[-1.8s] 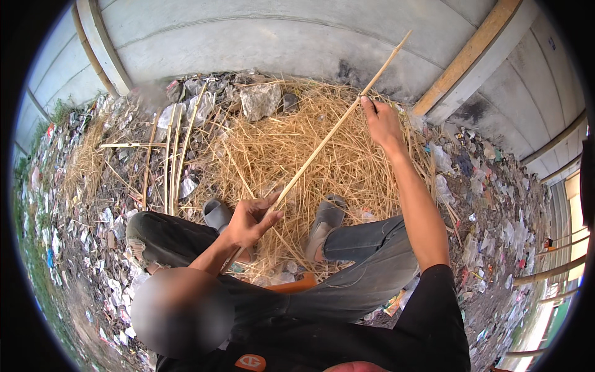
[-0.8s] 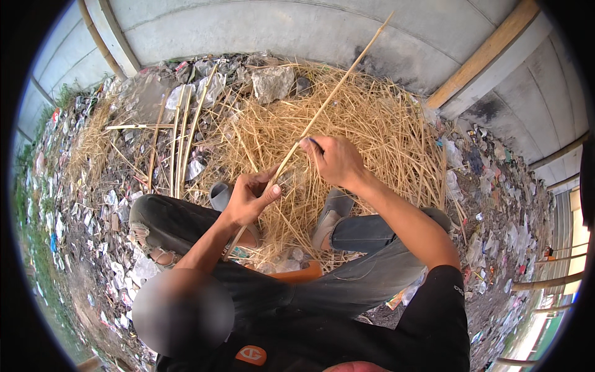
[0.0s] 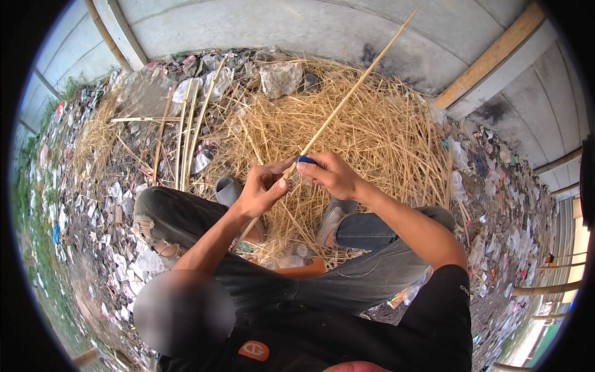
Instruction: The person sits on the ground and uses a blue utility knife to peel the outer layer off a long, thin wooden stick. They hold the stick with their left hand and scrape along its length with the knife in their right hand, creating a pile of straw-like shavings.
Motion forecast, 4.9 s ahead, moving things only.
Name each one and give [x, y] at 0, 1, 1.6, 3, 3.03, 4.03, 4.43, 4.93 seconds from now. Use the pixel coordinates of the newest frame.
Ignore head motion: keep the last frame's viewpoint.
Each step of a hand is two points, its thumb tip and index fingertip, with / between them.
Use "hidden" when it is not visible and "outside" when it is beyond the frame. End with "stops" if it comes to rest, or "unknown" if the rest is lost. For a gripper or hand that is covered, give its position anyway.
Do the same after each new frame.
long thin wooden stick: [321, 131] [314, 124] [332, 123] [329, 115] [328, 115] [340, 116] [352, 116] [336, 112]
blue utility knife: [310, 162] [336, 149] [366, 114] [324, 143] [322, 149] [323, 154] [334, 155] [339, 144]
left hand: [288, 183]/[291, 162] [273, 164]/[290, 159] [297, 184]/[301, 169] [293, 177]/[301, 170] [293, 177]/[300, 168] [298, 186]/[297, 168] [298, 188]/[305, 170] [292, 180]/[301, 167]
right hand: [299, 165]/[315, 182] [309, 144]/[319, 158] [352, 113]/[357, 121] [316, 144]/[326, 160] [316, 143]/[326, 160] [307, 158]/[324, 170] [318, 165]/[330, 175] [316, 156]/[324, 146]

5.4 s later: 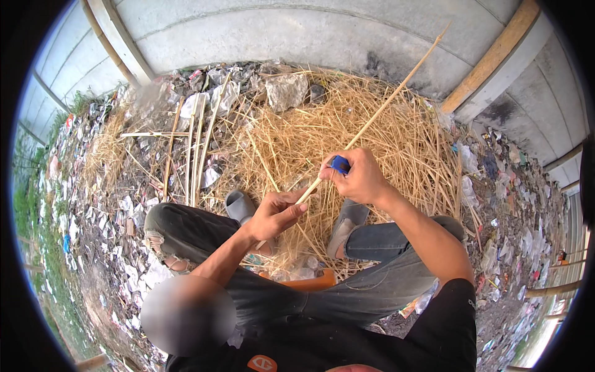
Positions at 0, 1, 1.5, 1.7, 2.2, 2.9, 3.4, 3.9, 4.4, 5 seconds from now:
long thin wooden stick: [354, 140] [330, 128] [345, 134] [322, 128] [323, 130] [345, 140] [332, 137] [314, 139] [308, 139] [309, 135]
blue utility knife: [341, 165] [317, 178] [374, 113] [337, 162] [322, 165] [377, 127] [334, 165] [307, 193] [323, 144] [307, 191]
left hand: [305, 206]/[315, 193] [296, 192]/[306, 177] [304, 202]/[314, 185] [298, 188]/[304, 168] [298, 192]/[301, 172] [302, 210]/[314, 187] [301, 201]/[313, 180] [296, 205]/[306, 175] [299, 199]/[309, 174] [296, 200]/[306, 173]
right hand: [322, 173]/[327, 173] [310, 179]/[327, 182] [374, 115]/[378, 139] [328, 163]/[344, 172] [313, 170]/[332, 175] [357, 125]/[357, 137] [323, 167]/[334, 174] [321, 188]/[325, 193] [343, 147]/[347, 154] [322, 186]/[325, 188]

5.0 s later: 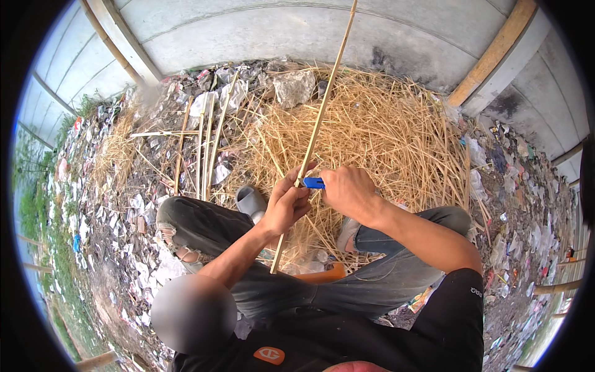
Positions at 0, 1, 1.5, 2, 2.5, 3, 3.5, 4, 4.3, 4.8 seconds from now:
long thin wooden stick: [316, 128] [395, 167] [375, 145] [346, 129] [334, 124] [340, 125] [334, 126] [312, 130] [356, 167] [308, 131]
blue utility knife: [315, 183] [459, 106] [438, 100] [379, 122] [340, 147] [345, 143] [332, 162] [315, 168] [378, 111] [311, 180]
left hand: [304, 192]/[314, 165] [324, 243]/[339, 219] [318, 228]/[334, 203] [314, 207]/[314, 182] [314, 199]/[308, 176] [310, 197]/[315, 178] [313, 195]/[312, 175] [305, 189]/[300, 170] [324, 238]/[325, 220] [304, 196]/[299, 175]
right hand: [331, 178]/[333, 181] [454, 91]/[449, 97] [428, 76]/[418, 81] [351, 122]/[349, 125] [318, 159]/[326, 166] [324, 153]/[324, 159] [337, 172]/[345, 176] [329, 160]/[335, 170] [384, 123]/[384, 128] [327, 177]/[331, 181]

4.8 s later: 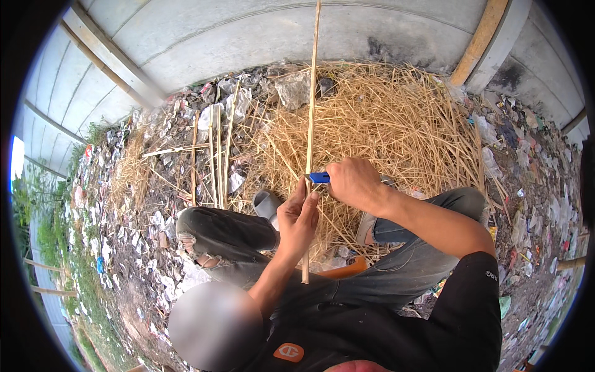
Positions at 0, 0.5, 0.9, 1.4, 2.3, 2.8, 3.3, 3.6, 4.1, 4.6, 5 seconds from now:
long thin wooden stick: [311, 130] [429, 168] [316, 126] [312, 125] [361, 162] [345, 170] [330, 159] [316, 158] [296, 157] [301, 153] [368, 177]
blue utility knife: [321, 178] [360, 117] [350, 137] [323, 169] [423, 73] [458, 76] [387, 92] [354, 122] [312, 185] [311, 177] [417, 80]
left hand: [314, 194]/[308, 174] [368, 254]/[367, 225] [320, 193]/[313, 170] [323, 197]/[309, 177] [296, 282]/[297, 261] [273, 301]/[276, 284] [289, 271]/[290, 250] [292, 262]/[292, 240] [296, 234]/[293, 210] [305, 223]/[302, 202] [316, 294]/[317, 274]
right hand: [336, 173]/[340, 176] [374, 127]/[375, 131] [357, 144]/[362, 145] [341, 155]/[345, 160] [432, 79]/[431, 84] [443, 79]/[448, 91] [359, 84]/[356, 92] [320, 135]/[328, 141] [313, 191]/[324, 187] [326, 165]/[333, 171] [417, 88]/[421, 97]

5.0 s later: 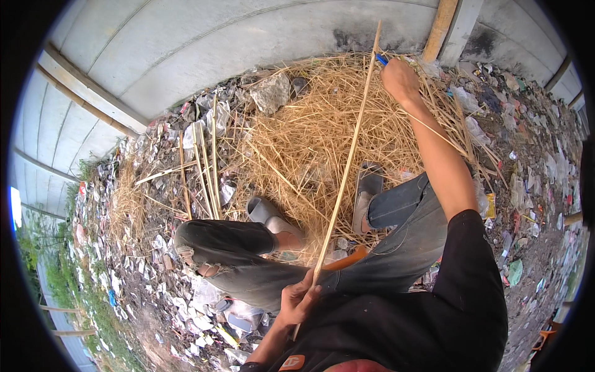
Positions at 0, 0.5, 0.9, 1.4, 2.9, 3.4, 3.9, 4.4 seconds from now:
long thin wooden stick: [349, 165] [324, 149] [298, 147] [292, 150] [311, 166] [311, 161] [318, 144] [302, 146]
blue utility knife: [383, 61] [371, 61] [328, 106] [318, 114] [301, 141] [301, 138] [328, 92] [323, 112]
left hand: [317, 287]/[315, 268] [298, 273]/[291, 254] [291, 267]/[282, 246] [290, 262]/[285, 237] [431, 200]/[420, 183] [407, 213]/[409, 187] [320, 218]/[315, 195] [294, 207]/[305, 201]
right hand: [384, 69]/[390, 77] [350, 51]/[347, 61] [301, 121]/[305, 123] [291, 134]/[301, 142] [297, 146]/[306, 140] [298, 141]/[306, 140] [306, 91]/[314, 106] [295, 129]/[297, 123]

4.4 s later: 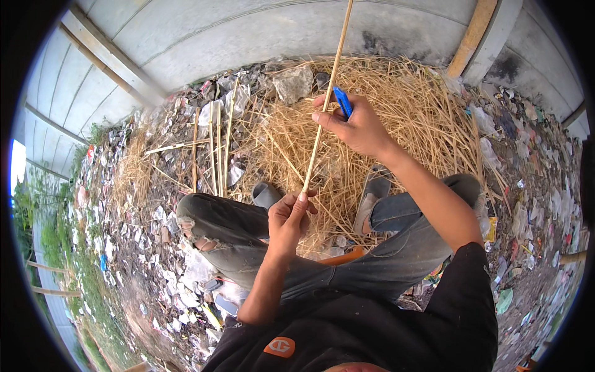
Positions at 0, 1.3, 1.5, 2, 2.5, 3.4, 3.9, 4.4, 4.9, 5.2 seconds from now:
long thin wooden stick: [319, 136] [355, 150] [357, 158] [304, 140] [301, 139] [343, 147] [330, 145] [313, 143] stops
blue utility knife: [345, 105] [381, 78] [416, 70] [320, 147] [314, 159] [407, 68] [387, 72] [346, 98] [359, 77] [376, 66]
left hand: [302, 195]/[313, 191] [333, 240]/[332, 227] [308, 260]/[313, 253] [300, 193]/[306, 190] [307, 188]/[313, 187] [293, 251]/[298, 241] [287, 249]/[289, 236] [287, 240]/[287, 227] [274, 242]/[272, 228] [269, 247]/[268, 234]
right hand: [315, 117]/[318, 112] [388, 89]/[389, 95] [417, 82]/[419, 86] [336, 146]/[339, 149] [328, 151]/[336, 156] [389, 54]/[393, 69] [364, 61]/[361, 69] [320, 109]/[335, 119] [354, 77]/[356, 78] [366, 66]/[373, 58]

